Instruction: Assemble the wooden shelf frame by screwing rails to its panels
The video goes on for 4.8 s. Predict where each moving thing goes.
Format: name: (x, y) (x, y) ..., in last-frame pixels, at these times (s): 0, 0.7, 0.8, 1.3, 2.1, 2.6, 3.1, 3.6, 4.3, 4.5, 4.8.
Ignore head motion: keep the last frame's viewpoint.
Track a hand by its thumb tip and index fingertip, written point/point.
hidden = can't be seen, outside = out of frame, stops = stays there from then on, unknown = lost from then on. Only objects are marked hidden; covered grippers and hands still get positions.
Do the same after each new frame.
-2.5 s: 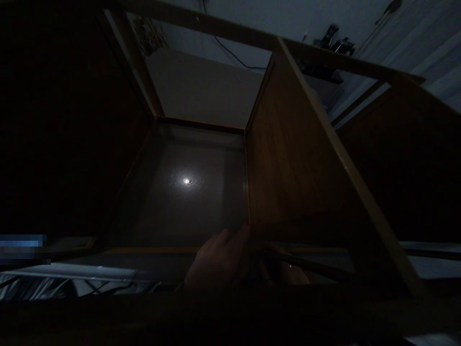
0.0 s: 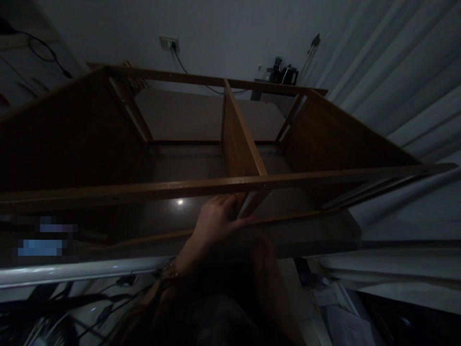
right hand: (259, 250)/(255, 235) (247, 248)/(245, 256) (248, 247)/(245, 256) (248, 247)/(245, 255) (244, 244)/(241, 249) (243, 246)/(239, 251) (240, 251)/(235, 246) (243, 254)/(235, 248) (234, 256)/(232, 252) (232, 255)/(229, 254) (230, 250)/(227, 245)

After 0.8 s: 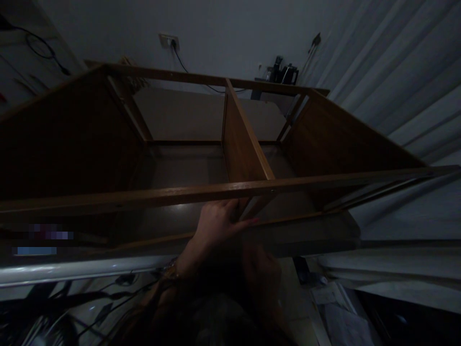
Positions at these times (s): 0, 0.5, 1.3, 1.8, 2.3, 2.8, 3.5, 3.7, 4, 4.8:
right hand: (249, 249)/(247, 257) (250, 249)/(246, 257) (245, 245)/(242, 250) (245, 248)/(241, 253) (242, 253)/(236, 247) (245, 256)/(236, 249) (236, 257)/(233, 253) (233, 257)/(230, 255) (232, 252)/(229, 246) (242, 251)/(234, 245)

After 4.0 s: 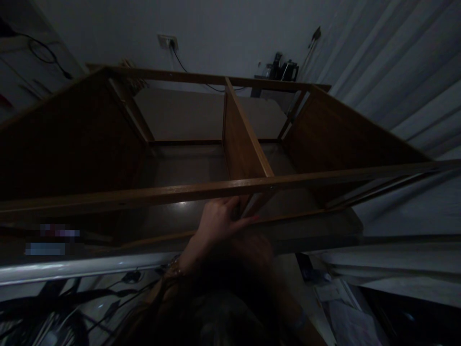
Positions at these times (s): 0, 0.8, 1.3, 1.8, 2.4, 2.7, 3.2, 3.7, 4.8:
right hand: (235, 249)/(231, 244) (245, 248)/(237, 242) (246, 249)/(242, 241) (244, 249)/(249, 254) (242, 249)/(244, 249) (239, 253)/(239, 249) (245, 252)/(239, 247) (237, 252)/(231, 246) (236, 249)/(231, 244)

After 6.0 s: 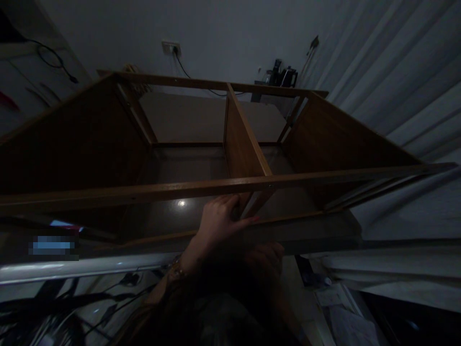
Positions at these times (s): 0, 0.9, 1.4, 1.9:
left hand: (256, 218)/(240, 207) (241, 229)/(234, 216) (240, 227)/(239, 222) (239, 230)/(237, 222)

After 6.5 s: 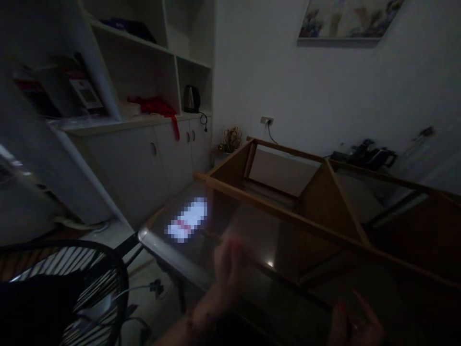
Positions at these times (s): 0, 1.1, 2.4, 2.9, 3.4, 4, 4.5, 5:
left hand: (235, 242)/(247, 254) outside/(367, 318) outside/(443, 344) outside outside outside unknown
right hand: (340, 304)/(352, 298) outside outside outside outside outside outside outside

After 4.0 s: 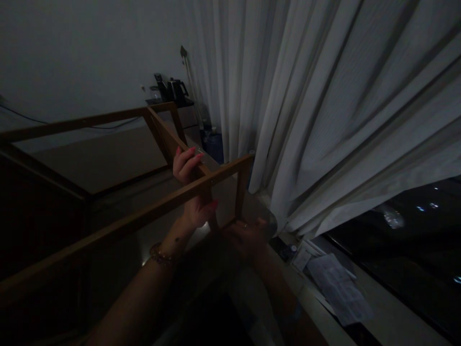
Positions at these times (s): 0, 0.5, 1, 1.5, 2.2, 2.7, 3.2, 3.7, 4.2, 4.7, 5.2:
small metal hex key: hidden hidden hidden (228, 227) (224, 225) (226, 225) (226, 223) (242, 233) (239, 237) (233, 248) (233, 249)
right hand: (225, 232)/(225, 233) (224, 232)/(225, 233) (225, 230)/(225, 232) (222, 227)/(229, 223) (220, 229)/(222, 224) (229, 232)/(225, 218) (223, 229)/(222, 225) (253, 234)/(246, 231) (250, 241)/(245, 240) (251, 253)/(246, 253) (245, 257)/(240, 253)

